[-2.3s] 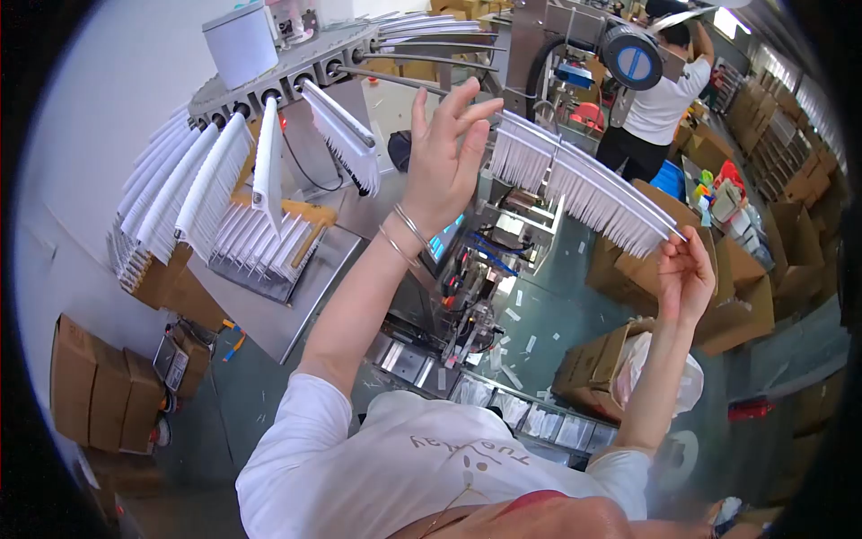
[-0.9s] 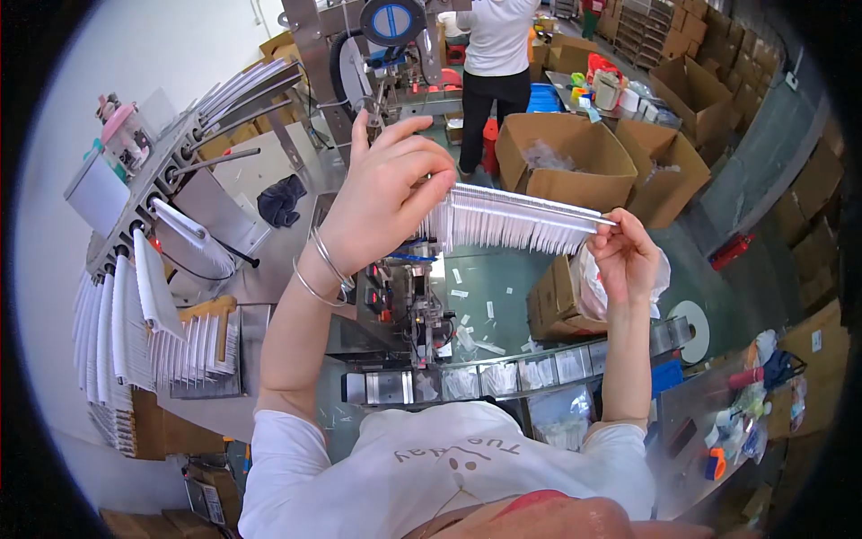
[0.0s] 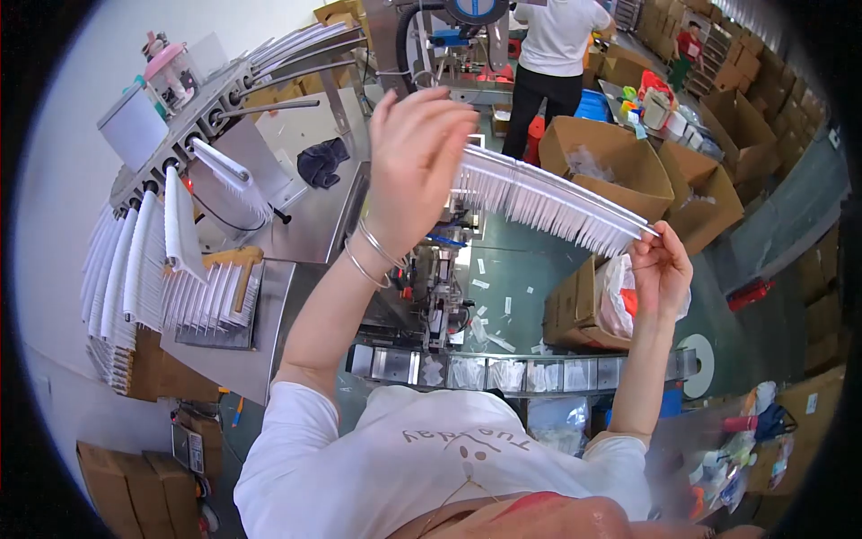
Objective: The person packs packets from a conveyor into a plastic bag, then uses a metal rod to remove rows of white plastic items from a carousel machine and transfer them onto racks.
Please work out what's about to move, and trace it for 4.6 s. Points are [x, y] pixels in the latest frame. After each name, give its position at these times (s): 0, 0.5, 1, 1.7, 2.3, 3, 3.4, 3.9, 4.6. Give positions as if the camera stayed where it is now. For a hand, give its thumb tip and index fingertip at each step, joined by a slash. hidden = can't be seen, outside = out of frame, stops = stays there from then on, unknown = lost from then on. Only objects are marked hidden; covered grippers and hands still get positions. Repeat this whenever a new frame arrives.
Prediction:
metal rod: [559, 179] [530, 164] [461, 114] [407, 95] [343, 98] [284, 108] [283, 109] [336, 111] [419, 115]
row of white plastic items: [548, 202] [525, 189] [462, 144] [417, 122] [346, 121] [274, 121] stops
left hand: [464, 134]/[467, 126] [405, 152]/[409, 143] [337, 125]/[340, 119] [302, 122]/[301, 106] [336, 187]/[313, 168] [344, 240]/[323, 217] [333, 248]/[317, 228] [342, 202]/[333, 197] [320, 128]/[309, 134]
right hand: [672, 233]/[660, 225] [675, 207]/[657, 196] [643, 135]/[616, 122] [566, 109]/[539, 100] [467, 94]/[445, 93] [334, 92]/[326, 93] [330, 103]/[323, 96] [431, 112]/[420, 113] [546, 143]/[518, 132]

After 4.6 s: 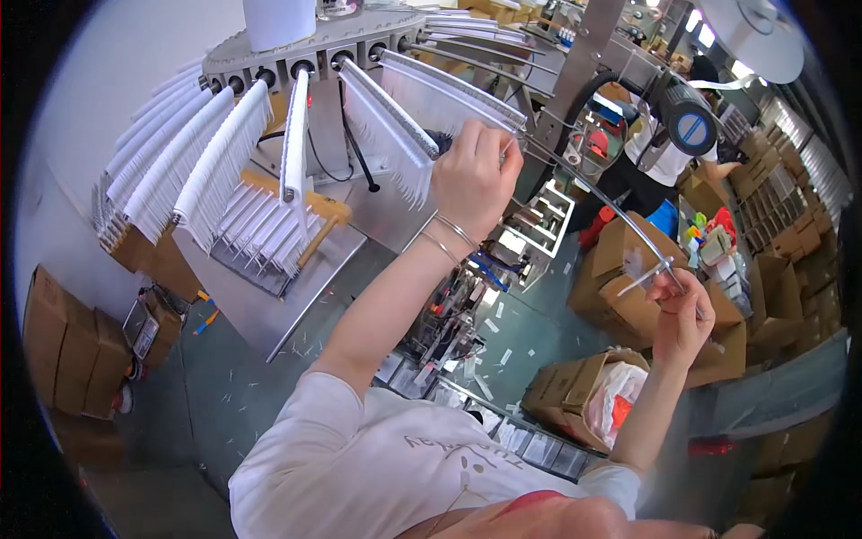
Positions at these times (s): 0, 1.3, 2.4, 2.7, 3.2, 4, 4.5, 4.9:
metal rod: [609, 202] [633, 357] [417, 402] [238, 393] [154, 436] [152, 312] [132, 277] [116, 277]
left hand: [512, 148]/[502, 148] [606, 480]/[607, 470] outside outside unknown
right hand: [694, 296]/[675, 270] [689, 420]/[678, 415] [546, 409]/[531, 410] [311, 390]/[308, 395] [149, 390]/[159, 394] [176, 303]/[187, 308] [149, 306]/[155, 306] [123, 303]/[129, 308]

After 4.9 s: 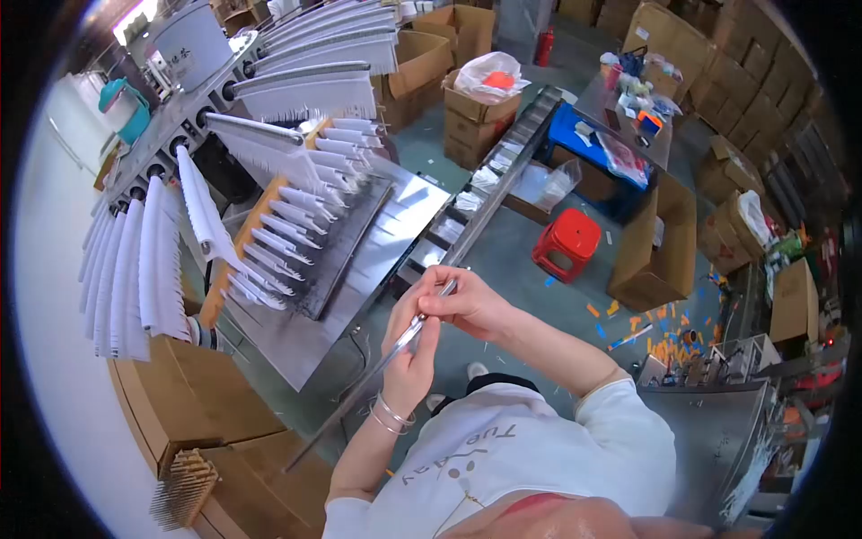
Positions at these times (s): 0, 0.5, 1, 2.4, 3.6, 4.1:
metal rod: [377, 371] [478, 312] [573, 295] [291, 338] [268, 341] [260, 343]
left hand: [433, 318]/[428, 292] [467, 246]/[465, 227] [558, 321]/[542, 283] outside [216, 326]/[221, 311] [230, 313]/[228, 298]
right hand: [424, 303]/[427, 296] [515, 392]/[530, 346] [613, 359]/[610, 356] [379, 412]/[380, 394] [325, 410]/[334, 399] [302, 385]/[306, 378]

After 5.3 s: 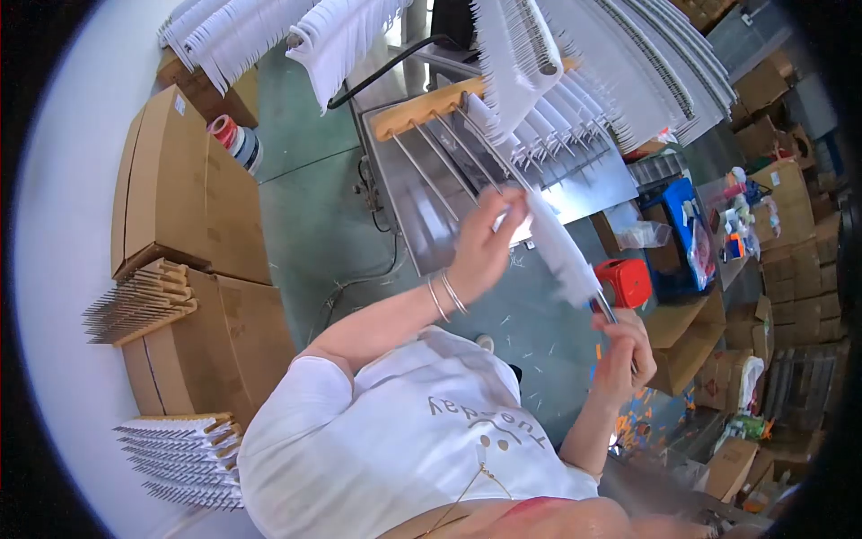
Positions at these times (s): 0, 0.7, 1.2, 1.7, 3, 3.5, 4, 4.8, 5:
metal rod: [555, 236] [559, 208] [598, 248] [597, 228] [679, 356] [674, 276] [691, 188] [720, 138] [718, 121]
row of white plastic items: [558, 245] [540, 195] [587, 248] [576, 216] [667, 348] [659, 275] [670, 193] [705, 145] [704, 132]
left hand: [511, 204]/[518, 194] [460, 119]/[466, 112] [526, 186]/[533, 177] [524, 159]/[516, 150] [692, 299]/[691, 307] [699, 221]/[703, 228] [702, 132]/[708, 142] [737, 172]/[733, 173] [723, 145]/[720, 145]
right hand: [620, 332]/[604, 327] [615, 276]/[600, 281] [662, 338]/[641, 336] [652, 311]/[637, 317] [675, 412]/[684, 405] [706, 221]/[695, 218] [694, 133]/[691, 135] [706, 105]/[705, 108] [718, 99]/[714, 99]

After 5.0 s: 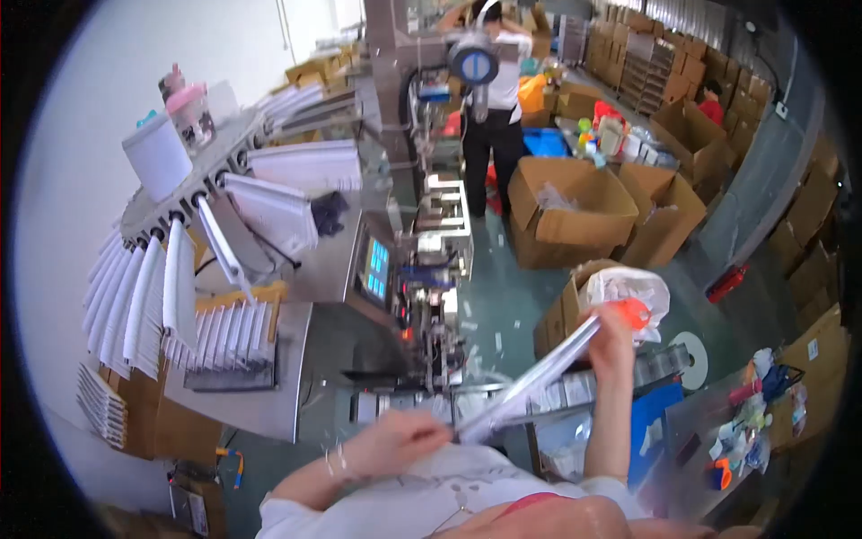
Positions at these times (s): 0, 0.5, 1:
metal rod: [528, 377] [462, 285] [521, 257]
row of white plastic items: [531, 387] [459, 302] [514, 270]
left hand: [445, 442]/[444, 437] [363, 296]/[366, 279] [427, 251]/[432, 241]
right hand: [605, 310]/[596, 311] [601, 260]/[591, 259] [625, 263]/[616, 259]

